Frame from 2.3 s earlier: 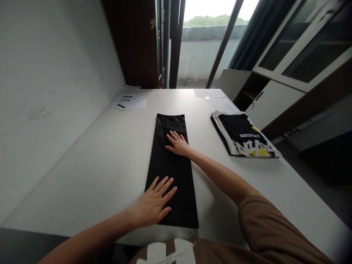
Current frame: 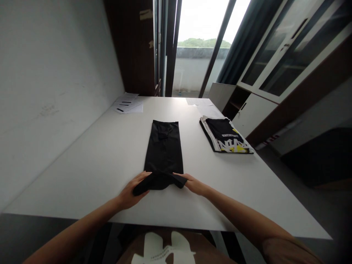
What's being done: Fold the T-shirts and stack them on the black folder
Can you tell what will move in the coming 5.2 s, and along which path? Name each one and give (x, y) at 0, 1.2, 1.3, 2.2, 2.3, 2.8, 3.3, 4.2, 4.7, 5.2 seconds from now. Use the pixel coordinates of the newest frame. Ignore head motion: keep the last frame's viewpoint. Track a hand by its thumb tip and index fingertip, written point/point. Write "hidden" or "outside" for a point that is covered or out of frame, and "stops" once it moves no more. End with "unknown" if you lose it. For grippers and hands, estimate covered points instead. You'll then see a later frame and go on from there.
plain black T-shirt: (163, 159) (162, 156) (162, 156) (161, 146) (161, 146) (162, 145) (162, 140) (165, 135) stops
left hand: (147, 189)/(153, 175) (152, 145)/(155, 143) (151, 141)/(154, 140) (148, 133)/(145, 126) (148, 133)/(146, 126) (151, 129)/(152, 126) (153, 129)/(151, 119) (158, 134)/(159, 130) (159, 135)/(154, 129) (156, 133)/(155, 128)
right hand: (176, 178)/(170, 181) (173, 137)/(170, 139) (171, 135)/(170, 137) (170, 127)/(171, 130) (170, 127)/(172, 130) (172, 128)/(173, 130) (172, 127)/(172, 129) (170, 127)/(168, 125) (163, 134)/(165, 129) (162, 134)/(160, 128)

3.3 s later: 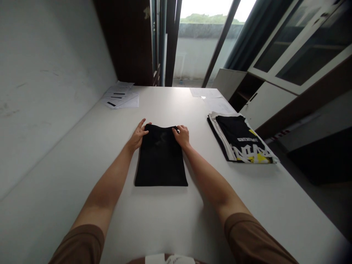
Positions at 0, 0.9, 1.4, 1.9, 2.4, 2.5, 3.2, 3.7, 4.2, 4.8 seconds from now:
left hand: (150, 133)/(147, 120) (156, 138)/(158, 132) (157, 138)/(152, 131) (154, 137)/(152, 130) (164, 147)/(165, 137) (167, 150)/(168, 139) (153, 139)/(153, 132) (155, 140)/(152, 132) (170, 153)/(170, 142) (191, 181)/(193, 165)
right hand: (173, 128)/(174, 130) (171, 130)/(169, 126) (163, 138)/(165, 130) (161, 139)/(159, 130) (171, 135)/(173, 129) (173, 134)/(175, 129) (163, 139)/(159, 132) (174, 133)/(178, 127) (181, 127)/(180, 126) (180, 131)/(181, 131)

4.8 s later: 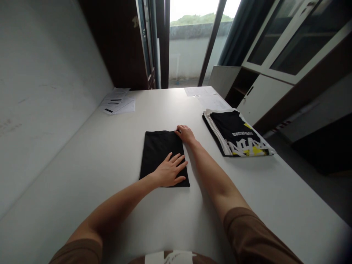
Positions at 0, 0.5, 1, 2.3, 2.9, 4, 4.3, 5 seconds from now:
left hand: (187, 178)/(189, 163) (184, 210)/(194, 191) (164, 192)/(171, 174) (164, 185)/(170, 170) (163, 188)/(171, 185) (170, 222)/(183, 199) (170, 226)/(183, 202) (169, 223)/(181, 203)
right hand: (176, 131)/(176, 131) (178, 130)/(177, 130) (157, 145)/(152, 140) unknown

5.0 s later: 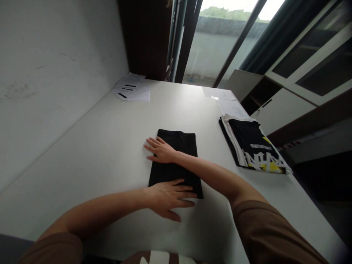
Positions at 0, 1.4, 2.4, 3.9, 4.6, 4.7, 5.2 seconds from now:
plain black T-shirt: (176, 162) (176, 162) (176, 162) (176, 162) (174, 165) (173, 165) (181, 171)
left hand: (181, 223)/(195, 206) (182, 222)/(197, 206) (178, 184)/(185, 175) (160, 154)/(160, 141) (166, 155)/(160, 140) (167, 156)/(162, 140) (172, 166)/(179, 153)
right hand: (148, 159)/(144, 146) (183, 171)/(178, 155) (179, 171)/(179, 154) (191, 157)/(191, 148) (182, 159)/(182, 149) (179, 160)/(180, 149) (183, 156)/(178, 157)

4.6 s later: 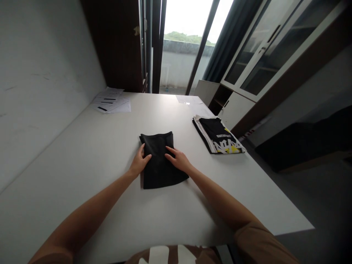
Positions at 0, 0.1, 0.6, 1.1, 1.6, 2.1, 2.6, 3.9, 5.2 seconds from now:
plain black T-shirt: (160, 160) (159, 160) (166, 163) (177, 156) (220, 130) (219, 132) (222, 134) stops
left hand: (152, 154)/(146, 143) (153, 155)/(147, 142) (158, 160)/(162, 150) (154, 158)/(158, 153) (156, 162)/(160, 156) (156, 162)/(160, 156) (157, 161)/(160, 156) (155, 162)/(158, 149) (158, 167)/(157, 152)
right hand: (166, 155)/(166, 147) (164, 156)/(163, 148) (166, 152)/(163, 155) (177, 148)/(173, 143) (221, 124)/(219, 120) (224, 122)/(224, 123) (213, 132)/(215, 127) (170, 162)/(169, 149) (169, 164)/(167, 151)

